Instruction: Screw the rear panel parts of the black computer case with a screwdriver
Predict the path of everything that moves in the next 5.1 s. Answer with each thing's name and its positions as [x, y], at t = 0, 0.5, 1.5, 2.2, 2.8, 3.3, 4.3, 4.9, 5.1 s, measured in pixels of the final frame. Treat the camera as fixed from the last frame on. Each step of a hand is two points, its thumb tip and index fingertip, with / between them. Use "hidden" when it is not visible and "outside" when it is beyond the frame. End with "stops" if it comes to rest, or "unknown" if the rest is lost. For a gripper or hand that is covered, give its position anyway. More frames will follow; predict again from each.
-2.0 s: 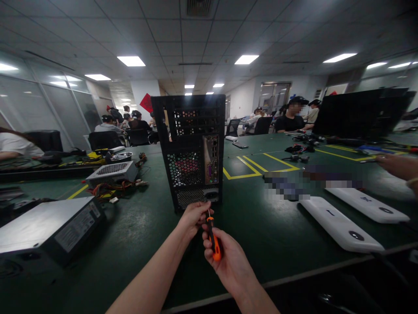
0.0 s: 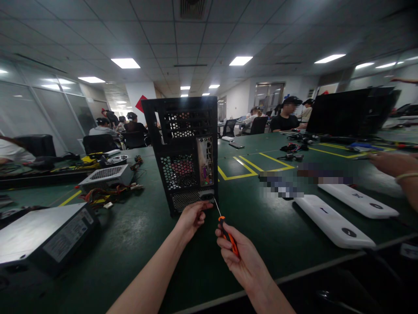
orange and black screwdriver: [227, 233] [226, 233] [226, 231] [226, 232] [225, 232] [230, 222] stops
left hand: [205, 204]/[210, 202] [205, 204]/[210, 202] [205, 204]/[209, 202] [205, 203]/[209, 201] [204, 202]/[209, 201] [205, 203]/[209, 201] [204, 200]/[204, 196] [203, 201]/[201, 200] [204, 203]/[203, 205]
right hand: [225, 225]/[222, 226] [225, 224]/[220, 226] [223, 223]/[220, 225] [224, 220]/[217, 221] [224, 221]/[217, 221] [228, 225]/[231, 212] [231, 221]/[230, 210] [231, 225]/[230, 214] [231, 224]/[231, 214]

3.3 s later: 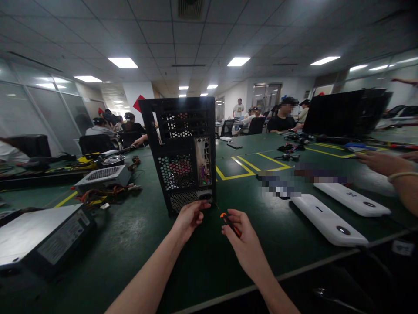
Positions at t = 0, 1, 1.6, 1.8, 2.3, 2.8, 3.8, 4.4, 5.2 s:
left hand: [203, 203]/[207, 201] [201, 200]/[202, 196] [201, 201]/[199, 200] [202, 203]/[201, 205] [207, 204]/[208, 205] [208, 204]/[208, 203] [209, 204]/[213, 200] stops
right hand: [226, 225]/[228, 212] [228, 220]/[227, 209] [228, 224]/[228, 214] [228, 223]/[229, 214] [230, 221]/[229, 213] [229, 223]/[228, 212] [226, 227]/[223, 223] [224, 227]/[221, 220] [224, 227]/[219, 224]

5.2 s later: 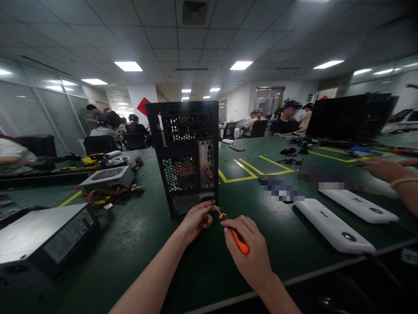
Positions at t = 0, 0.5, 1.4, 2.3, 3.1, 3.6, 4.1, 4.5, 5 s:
orange and black screwdriver: [233, 232] [220, 231] [219, 231] [222, 230] [220, 232] [219, 235] [220, 231] [230, 233] hidden
left hand: [212, 207]/[216, 202] [209, 211]/[214, 204] [208, 210]/[212, 205] [206, 207]/[210, 205] [206, 207]/[211, 204] [206, 208]/[211, 206] [203, 204]/[209, 204] [203, 199]/[209, 203] [203, 200]/[205, 210]
right hand: [228, 230]/[222, 227] [218, 232]/[212, 227] [215, 235]/[212, 227] [219, 232]/[215, 226] [219, 234]/[214, 233] [216, 236]/[212, 229] [217, 233]/[214, 227] [227, 233]/[223, 227] [218, 180]/[216, 181]

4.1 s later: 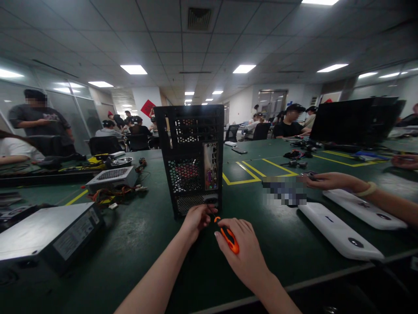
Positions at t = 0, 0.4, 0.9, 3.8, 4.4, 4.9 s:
orange and black screwdriver: [225, 233] [235, 235] hidden hidden hidden hidden
black computer case: [191, 160] [191, 160] [193, 160] [148, 160] hidden hidden
large gray power supply with cables: [48, 240] [48, 240] [48, 240] hidden outside [141, 217]
left hand: [208, 205]/[213, 206] [207, 200]/[213, 205] [207, 201]/[209, 211] [158, 196]/[156, 197] unknown
right hand: [222, 235]/[219, 229] [232, 235]/[228, 229] [223, 182]/[221, 183] unknown

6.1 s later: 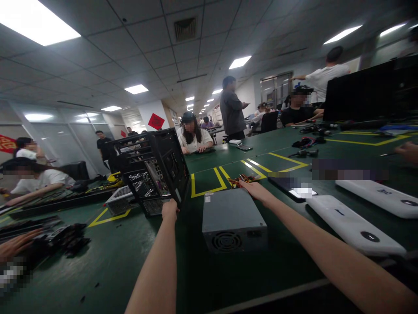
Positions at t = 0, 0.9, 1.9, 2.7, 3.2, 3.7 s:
orange and black screwdriver: hidden hidden [176, 168] [124, 199] [105, 170] [78, 129]
large gray power supply with cables: [233, 218] [227, 204] stops
silver power supply with honeycomb vents: [120, 200] [120, 200] [120, 200] [120, 200] [119, 193] [23, 131]
left hand: [174, 199]/[178, 202] [171, 205]/[173, 207] [166, 223]/[170, 224] [97, 221]/[103, 217] unknown
right hand: [241, 185]/[241, 186] [240, 181]/[239, 193] [169, 171]/[174, 169] [117, 208]/[119, 203] [120, 198]/[123, 196] [49, 133]/[69, 136]

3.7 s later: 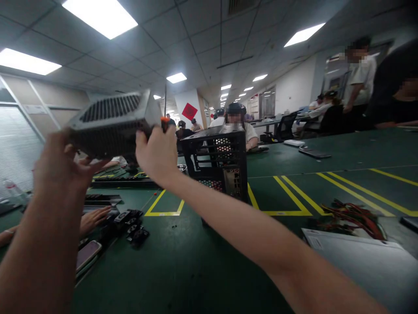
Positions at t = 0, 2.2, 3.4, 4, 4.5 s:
orange and black screwdriver: [165, 124] hidden [199, 204] outside outside
black computer case: [219, 166] [220, 174] [166, 178] [171, 184] [171, 184]
large gray power supply with cables: [366, 266] [366, 266] [366, 266] [366, 266] [325, 259]
silver power supply with honeycomb vents: [114, 125] [150, 130] stops
left hand: [82, 134]/[88, 125] [178, 231]/[185, 224] [169, 248]/[173, 251] [187, 291]/[191, 273] [209, 290]/[209, 279]
right hand: [140, 129]/[154, 132] [235, 189]/[230, 195] [187, 190]/[189, 189] outside/[394, 242] outside

